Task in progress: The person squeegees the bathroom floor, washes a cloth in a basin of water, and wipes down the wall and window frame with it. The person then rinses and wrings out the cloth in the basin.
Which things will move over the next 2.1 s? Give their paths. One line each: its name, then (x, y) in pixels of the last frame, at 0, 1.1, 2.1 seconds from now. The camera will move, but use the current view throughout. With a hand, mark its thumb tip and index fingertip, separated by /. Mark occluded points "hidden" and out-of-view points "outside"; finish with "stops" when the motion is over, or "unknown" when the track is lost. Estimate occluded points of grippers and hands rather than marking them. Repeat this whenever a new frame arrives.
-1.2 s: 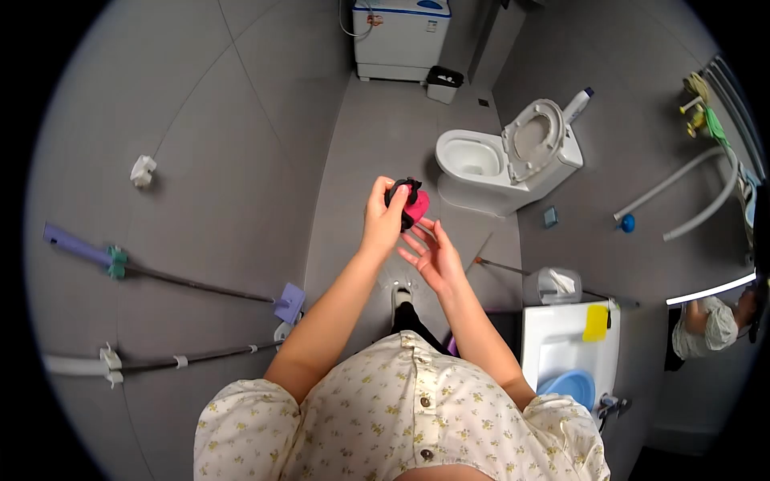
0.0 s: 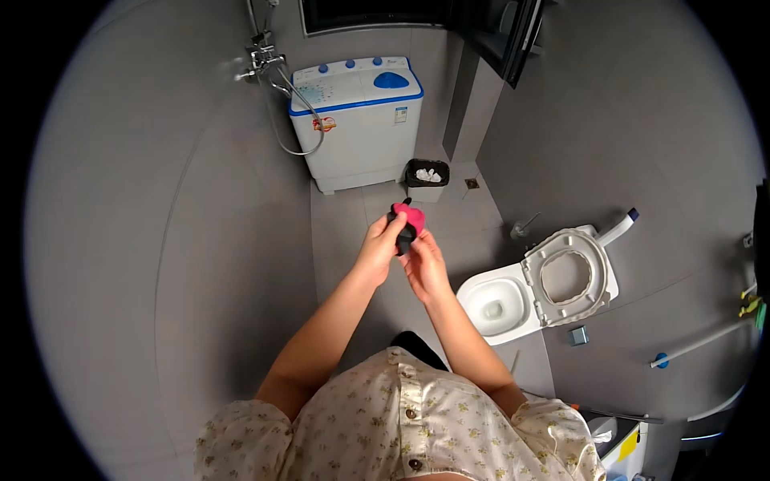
pink and black cloth: (407, 225) (378, 59) (380, 62)
left hand: (402, 214)/(409, 216) (371, 54)/(376, 55) (373, 56)/(377, 58)
right hand: (414, 236)/(410, 230) (407, 66)/(404, 68) (384, 59)/(394, 58)

